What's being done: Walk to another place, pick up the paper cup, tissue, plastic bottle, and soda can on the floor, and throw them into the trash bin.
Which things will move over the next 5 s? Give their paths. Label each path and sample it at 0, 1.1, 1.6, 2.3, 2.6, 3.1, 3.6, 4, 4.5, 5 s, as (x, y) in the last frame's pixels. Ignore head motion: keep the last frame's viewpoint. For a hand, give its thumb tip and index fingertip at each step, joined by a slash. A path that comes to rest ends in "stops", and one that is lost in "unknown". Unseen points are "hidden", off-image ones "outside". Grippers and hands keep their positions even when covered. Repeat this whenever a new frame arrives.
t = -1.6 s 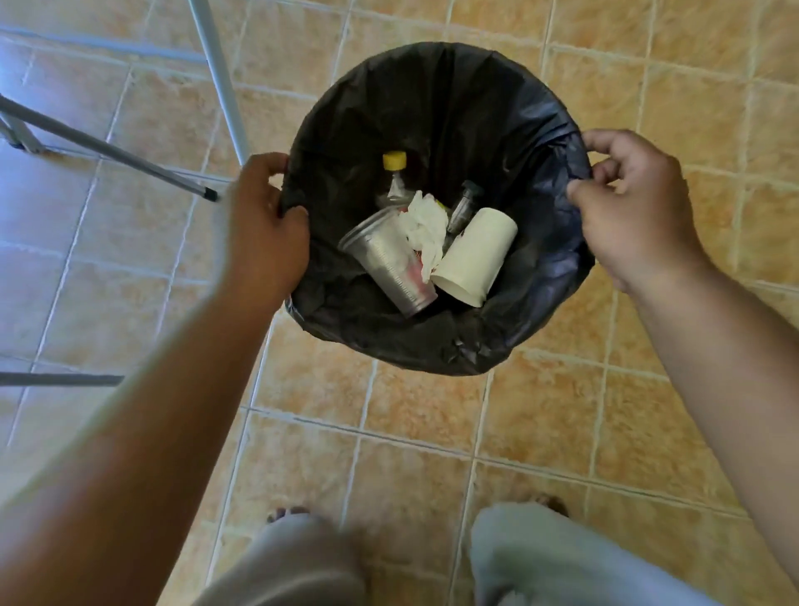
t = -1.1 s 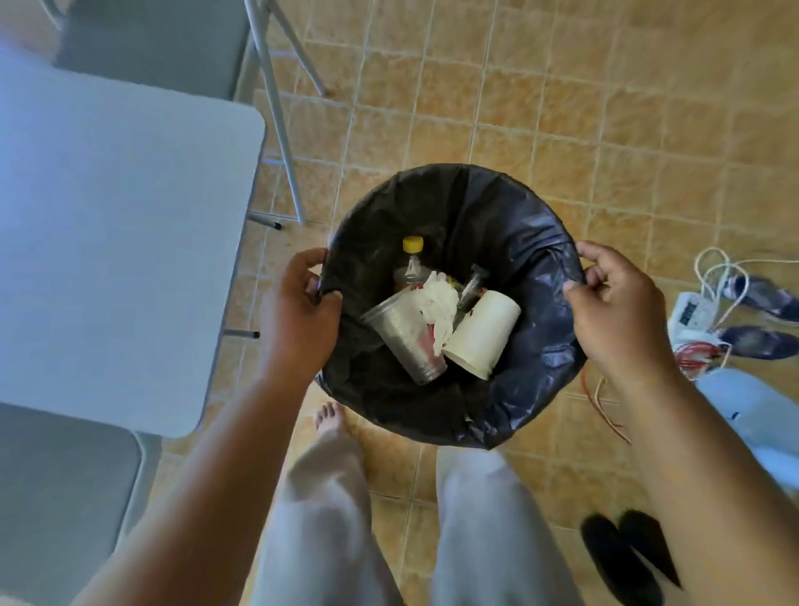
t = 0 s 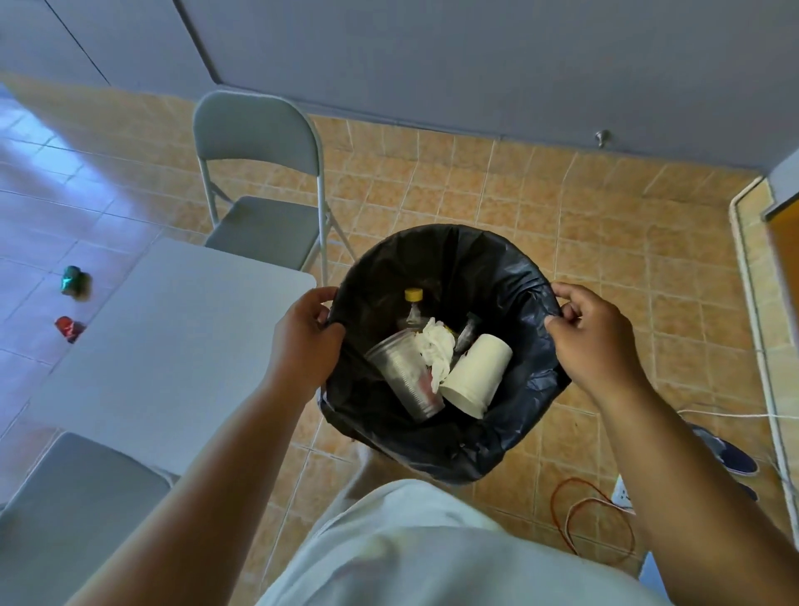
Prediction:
trash bin with black liner: (444, 350) (407, 143) (398, 73) (338, 9) outside outside (146, 9) (84, 33) (19, 63) outside
left hand: (333, 327)/(344, 293) (330, 109)/(334, 86) (332, 51)/(335, 24) outside outside outside (101, 5)/outside (51, 33)/(31, 23) (1, 67)/outside outside
right hand: (552, 315)/(548, 284) (471, 92)/(468, 75) (449, 19)/(444, 7) outside outside outside outside outside outside outside

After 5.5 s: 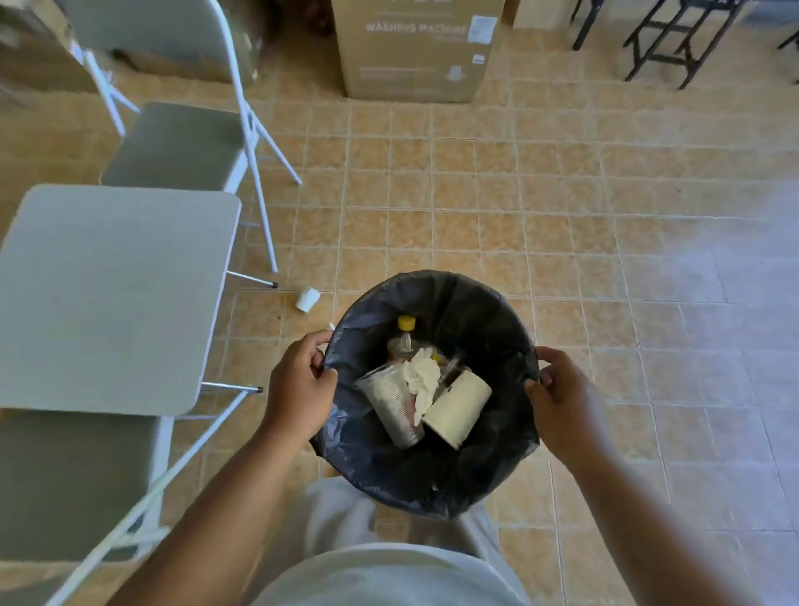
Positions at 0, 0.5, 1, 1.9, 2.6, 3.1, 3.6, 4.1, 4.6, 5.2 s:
trash bin with black liner: (427, 391) (388, 360) (369, 326) (365, 269) stops
white paper cup: (307, 299) (307, 299) (307, 299) (307, 299) (307, 299) (307, 299) (307, 299) (295, 277) (360, 256) (366, 261)
left hand: (326, 371)/(336, 338) (294, 362)/(292, 332) (308, 325)/(309, 300) (325, 271)/(335, 261) (335, 267)/(321, 251) (336, 268)/(327, 252) (308, 313)/(295, 301) (299, 288)/(290, 286) (350, 265)/(338, 251) (342, 264)/(328, 249)
right hand: (533, 382)/(526, 353) (477, 324)/(465, 302) (427, 307)/(423, 291) (403, 250)/(396, 236) (388, 257)/(396, 238) (381, 261)/(392, 240) stops

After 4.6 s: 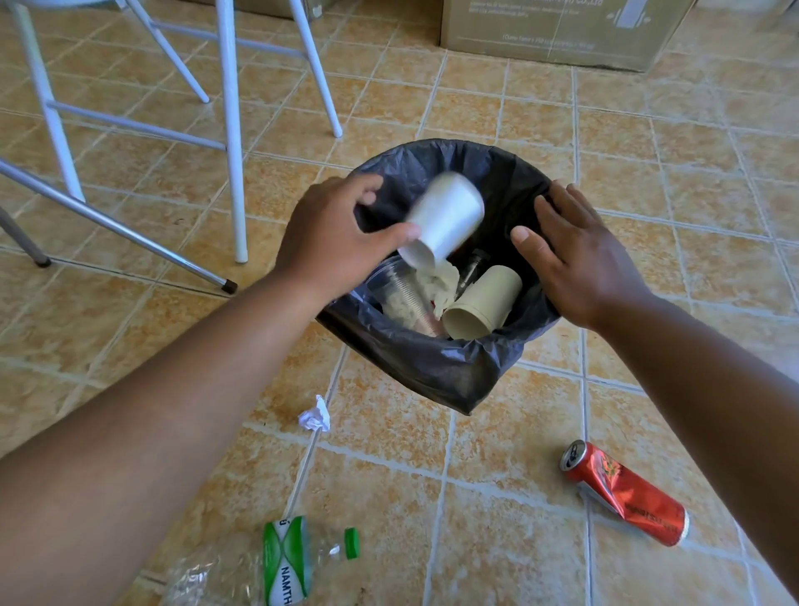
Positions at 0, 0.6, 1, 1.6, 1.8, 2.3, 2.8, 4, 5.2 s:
white paper cup: (442, 220) (453, 246) stops
crumpled white tissue: (315, 416) (315, 416) (315, 416) (301, 341) (256, 212) (452, 322) hidden hidden hidden
clear plastic bottle with green label: (266, 564) (266, 564) (266, 564) (266, 564) (266, 564) (266, 564) (266, 564) (266, 564) (151, 226)
left hand: (412, 226)/(382, 182) (385, 225)/(355, 182) (309, 301)/(316, 308) (304, 347)/(295, 334) (268, 219)/(261, 211) (387, 251)/(369, 201) (323, 263)/(314, 197) (213, 287)/(245, 295) (129, 200)/(104, 214)
right hand: (519, 229)/(542, 194) (518, 230)/(542, 194) (514, 232)/(541, 196) (515, 232)/(539, 200) (515, 231)/(539, 199) (515, 232)/(542, 195) (507, 247)/(536, 215) (472, 296)/(501, 251) (475, 295)/(504, 239)

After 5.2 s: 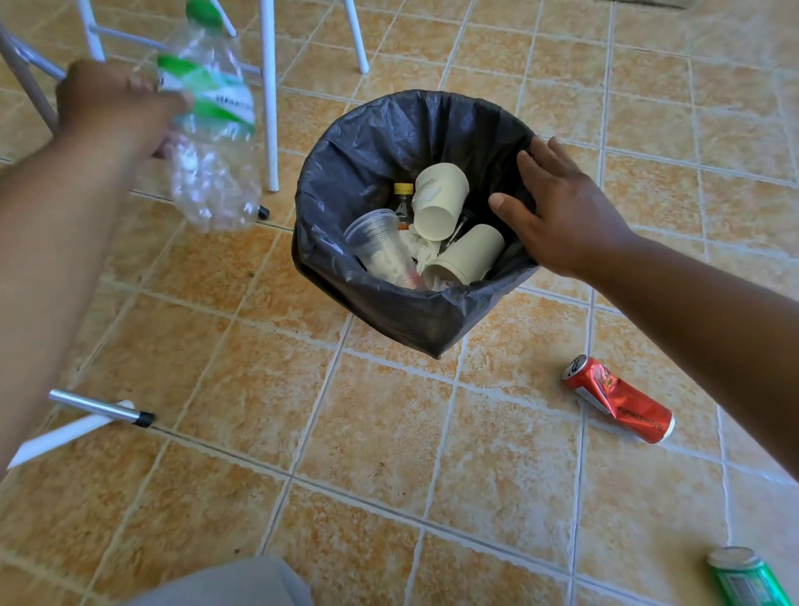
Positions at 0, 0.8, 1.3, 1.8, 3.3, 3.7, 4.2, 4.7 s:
trash bin with black liner: (418, 220) (418, 220) (484, 228) (567, 235) (581, 236) (581, 236) (581, 236) (588, 244)
white paper cup: (438, 200) (438, 200) (497, 206) (597, 214) (646, 198) (646, 198) (646, 198) (626, 203)
clear plastic bottle with green label: (210, 122) (400, 214) (451, 222) (537, 220) (539, 223) (539, 223) (539, 223) (550, 228)
red soda can: (619, 399) (619, 399) (619, 399) (619, 399) outside (590, 232) (601, 242) (613, 254)
left hand: (194, 93)/(173, 105) (343, 177)/(324, 126) (400, 184)/(374, 124) (504, 177)/(478, 120) (515, 182)/(482, 121) (515, 176)/(482, 123) (516, 179)/(482, 120) (533, 177)/(500, 124)
right hand: (496, 192)/(526, 146) (508, 197)/(530, 158) (600, 207)/(596, 178) (688, 225)/(706, 185) (798, 141)/outside (590, 277)/(601, 213) (721, 198)/(723, 182) (708, 242)/(729, 193)

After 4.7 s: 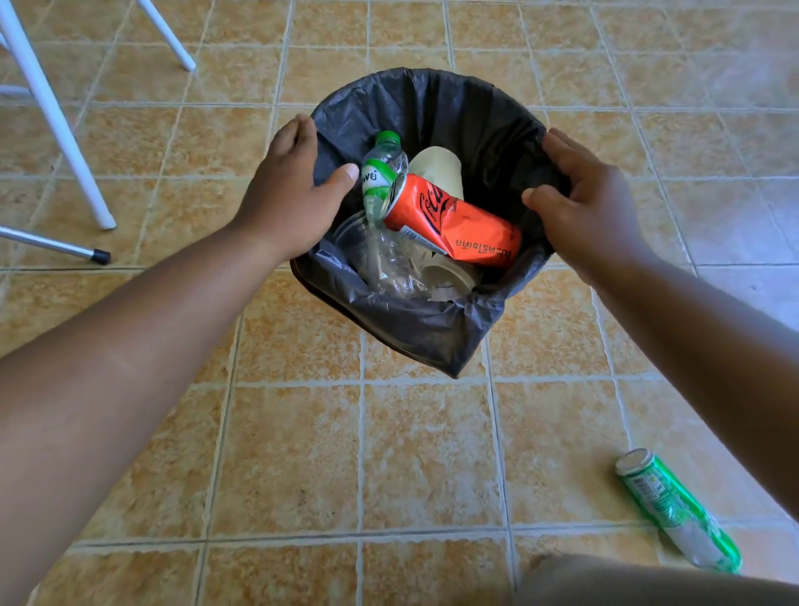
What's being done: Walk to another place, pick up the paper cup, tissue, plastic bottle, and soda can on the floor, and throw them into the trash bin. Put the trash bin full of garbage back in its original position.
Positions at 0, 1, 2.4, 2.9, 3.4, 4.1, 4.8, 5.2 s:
trash bin with black liner: (422, 219) (685, 289) (685, 289) (685, 289) (685, 289) (721, 240) hidden hidden
white paper cup: (434, 171) (660, 246) (660, 246) (660, 246) (660, 246) (647, 229) hidden hidden
clear plastic bottle with green label: (386, 210) (640, 270) (640, 270) (640, 270) (640, 270) (642, 245) hidden hidden
red soda can: (452, 222) (704, 310) (704, 310) (704, 310) (704, 310) (730, 290) hidden hidden
green soda can: (677, 512) (677, 512) (764, 230) (746, 253) (746, 253) (772, 201) hidden hidden
left hand: (349, 160)/(304, 108) (612, 213)/(598, 144) (615, 218)/(601, 145) (617, 219)/(602, 146) (605, 202)/(596, 146) (568, 174)/(572, 156) unknown
right hand: (528, 191)/(540, 137) (782, 403)/(796, 392) (753, 240)/outside outside outside outside unknown

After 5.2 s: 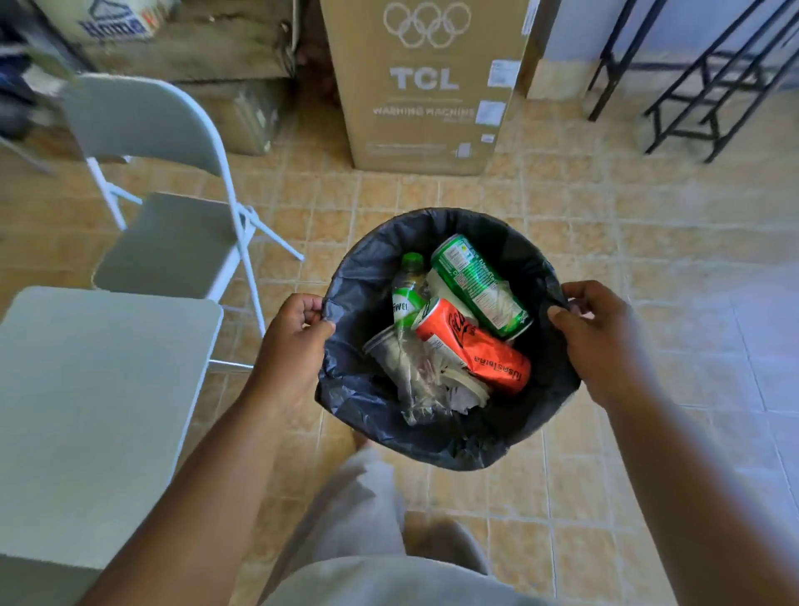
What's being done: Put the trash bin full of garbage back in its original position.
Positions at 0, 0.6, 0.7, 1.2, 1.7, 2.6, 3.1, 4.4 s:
trash bin with black liner: (447, 337) (342, 157) (337, 135) (323, 31) outside outside outside outside
white paper cup: (443, 289) (338, 112) (332, 91) outside outside outside outside outside
clear plastic bottle with green label: (415, 337) (323, 170) (320, 149) (305, 55) (246, 7) outside outside outside
red soda can: (472, 346) (370, 168) (365, 145) (346, 38) outside outside outside outside
green soda can: (481, 287) (373, 111) (366, 88) outside outside outside outside outside
left hand: (332, 322)/(335, 309) (240, 137)/(245, 130) (239, 119)/(243, 111) (234, 33)/(235, 26) outside outside outside outside
right hand: (551, 310)/(549, 292) (433, 126)/(434, 116) (425, 102)/(424, 92) outside outside outside outside outside

